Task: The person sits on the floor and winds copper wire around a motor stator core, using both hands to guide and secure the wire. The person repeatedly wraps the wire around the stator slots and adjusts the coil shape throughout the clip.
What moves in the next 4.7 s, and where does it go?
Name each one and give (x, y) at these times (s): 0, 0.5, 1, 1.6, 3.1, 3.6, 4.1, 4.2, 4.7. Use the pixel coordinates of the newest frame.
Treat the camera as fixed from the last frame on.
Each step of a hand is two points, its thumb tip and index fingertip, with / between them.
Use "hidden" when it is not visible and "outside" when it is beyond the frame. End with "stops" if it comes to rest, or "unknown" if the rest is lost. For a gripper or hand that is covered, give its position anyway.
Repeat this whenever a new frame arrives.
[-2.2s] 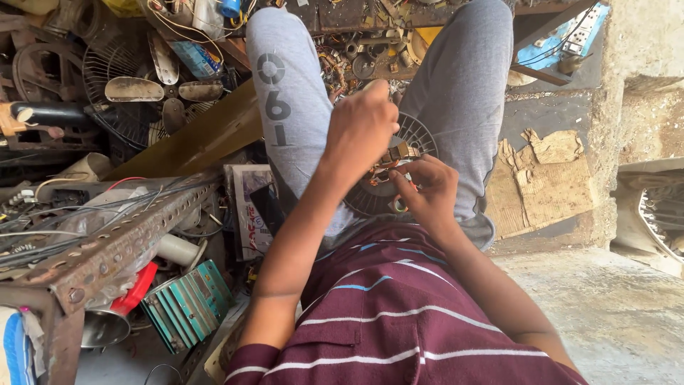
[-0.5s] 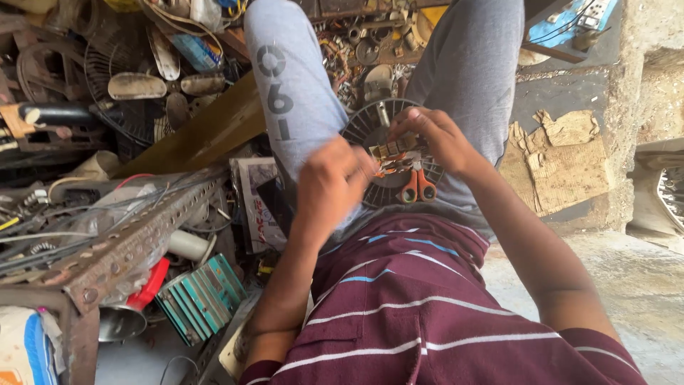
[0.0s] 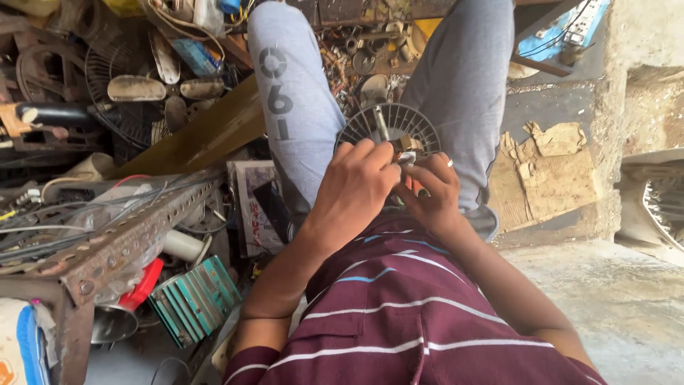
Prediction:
motor stator core with copper coils: (402, 153) (392, 154) (387, 151) (396, 171) (403, 160) (400, 167) (414, 166) (410, 166) (397, 165)
left hand: (389, 180)/(387, 183) (404, 113)/(394, 110) (384, 106)/(372, 105) (377, 103)/(373, 105) (406, 128)/(398, 130) (381, 164)/(374, 160) (396, 179)/(396, 176) (409, 138)/(403, 141) (377, 158)/(367, 163)
right hand: (395, 186)/(397, 171) (400, 166)/(404, 164) (395, 160)/(394, 152) (396, 185)/(397, 182) (406, 168)/(411, 166) (413, 128)/(401, 147) (407, 184)/(410, 181) (409, 174)/(412, 177) (410, 128)/(399, 147)

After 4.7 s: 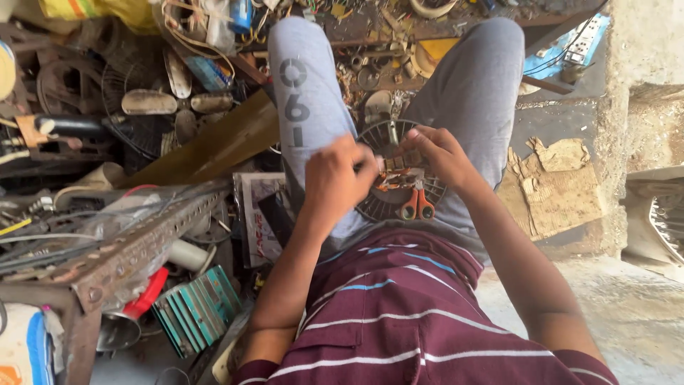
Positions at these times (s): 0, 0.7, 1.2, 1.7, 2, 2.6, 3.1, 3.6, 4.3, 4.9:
motor stator core with copper coils: (398, 169) (404, 167) (400, 169) (415, 170) (401, 171) stops
left hand: (377, 160)/(368, 165) (414, 131)/(406, 126) (394, 210)/(392, 199) (416, 153)/(410, 159) (400, 123)/(390, 119) (391, 211)/(392, 205) (390, 118)/(378, 118) (392, 212)/(391, 214) (387, 170)/(374, 169) (401, 204)/(396, 200)
right hand: (411, 131)/(400, 151) (413, 175)/(418, 174) (414, 138)/(402, 147) (408, 185)/(413, 183) (423, 151)/(417, 153) (405, 202)/(401, 192) (422, 151)/(414, 150) (405, 210)/(400, 198) (421, 127)/(403, 147) (407, 192)/(407, 186)

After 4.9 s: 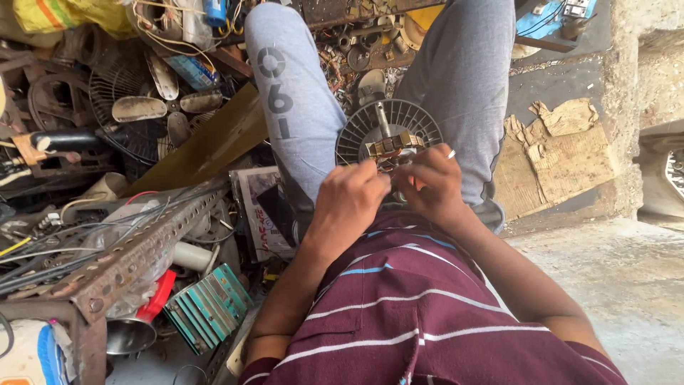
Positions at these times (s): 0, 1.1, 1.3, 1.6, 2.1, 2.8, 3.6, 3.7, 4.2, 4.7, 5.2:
motor stator core with copper coils: (392, 150) (393, 151) (407, 149) (390, 150) stops
left hand: (391, 188)/(386, 184) (385, 195)/(384, 187) (395, 154)/(398, 144) (389, 88)/(375, 86) (389, 205)/(388, 183) (389, 185)/(378, 182) (398, 106)/(383, 98) (400, 105)/(383, 98) (356, 110)/(345, 110) (381, 200)/(380, 190) (396, 99)/(388, 97)
right hand: (399, 174)/(397, 168) (397, 186)/(391, 175) (398, 169)/(402, 163) (414, 133)/(408, 128) (400, 170)/(395, 170) (391, 185)/(384, 167) (400, 168)/(405, 167) (401, 165)/(405, 165) (404, 109)/(388, 134) (393, 186)/(387, 173) (405, 152)/(411, 150)

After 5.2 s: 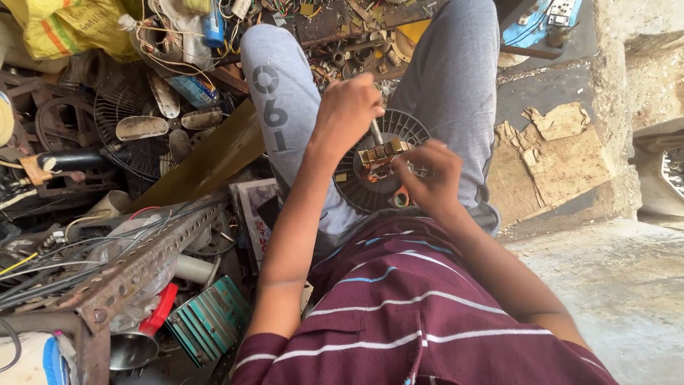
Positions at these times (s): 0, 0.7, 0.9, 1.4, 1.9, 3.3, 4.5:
left hand: (385, 109)/(377, 107) (383, 203)/(381, 193) (385, 166)/(384, 163) (370, 116)/(358, 116) (382, 208)/(378, 203) (348, 121)/(339, 124) (378, 205)/(374, 197)
right hand: (396, 159)/(402, 157) (390, 195)/(379, 181) (391, 176)/(391, 169) (398, 123)/(383, 139) (392, 194)/(383, 183) (401, 111)/(386, 135) (382, 198)/(377, 186)

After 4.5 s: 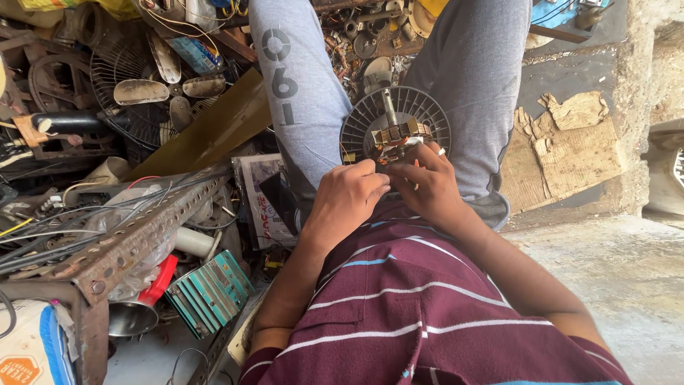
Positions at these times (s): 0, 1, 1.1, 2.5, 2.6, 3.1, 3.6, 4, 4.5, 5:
motor stator core with copper coils: (400, 140) (396, 138) (395, 137) (403, 164) (403, 165) (402, 162) (394, 151) (395, 157) (391, 145) (401, 145)
left hand: (389, 189)/(385, 181) (395, 103)/(383, 98) (394, 103)/(382, 98) (385, 101)/(373, 102) (384, 100)/(371, 104) (379, 102)/(369, 106) (377, 104)/(369, 106) (376, 101)/(369, 106) (385, 94)/(370, 97) (377, 155)/(368, 154)
right hand: (392, 182)/(389, 169) (411, 151)/(419, 122) (408, 152)/(413, 122) (397, 178)/(405, 176) (404, 181)/(415, 177) (410, 163)/(418, 152) (390, 170)/(411, 135) (390, 166)/(409, 147) (404, 146)/(406, 142) (429, 126)/(399, 140)

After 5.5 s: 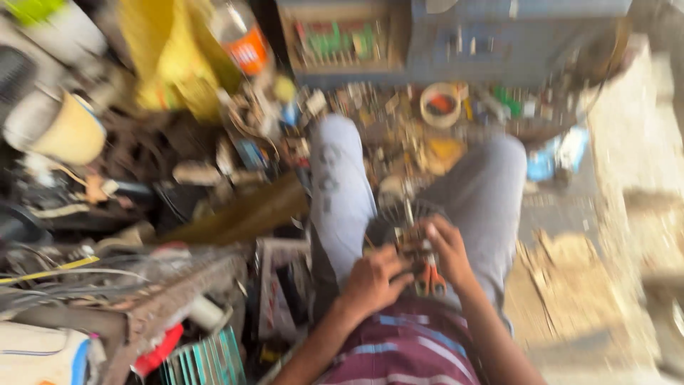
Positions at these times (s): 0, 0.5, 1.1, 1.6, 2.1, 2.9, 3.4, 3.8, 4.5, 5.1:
motor stator core with copper coils: (414, 242) (413, 244) (413, 241) (413, 249) (409, 254) (407, 262) (414, 260) stops
left hand: (412, 279)/(413, 263) (406, 277)/(399, 272) (407, 284)/(397, 281) (403, 289)/(391, 287) (398, 295)/(389, 293) (384, 328)/(386, 319) (397, 311)/(391, 302) (399, 306)/(392, 302) (406, 304)/(397, 303) (405, 302)/(401, 305)
right hand: (430, 228)/(416, 228) (431, 228)/(411, 231) (405, 196)/(408, 198) (400, 204)/(402, 203) (395, 208)/(398, 208) (391, 219)/(399, 213) (400, 211)/(410, 215) (400, 211)/(406, 217) (402, 209)/(402, 211) (397, 204)/(400, 210)

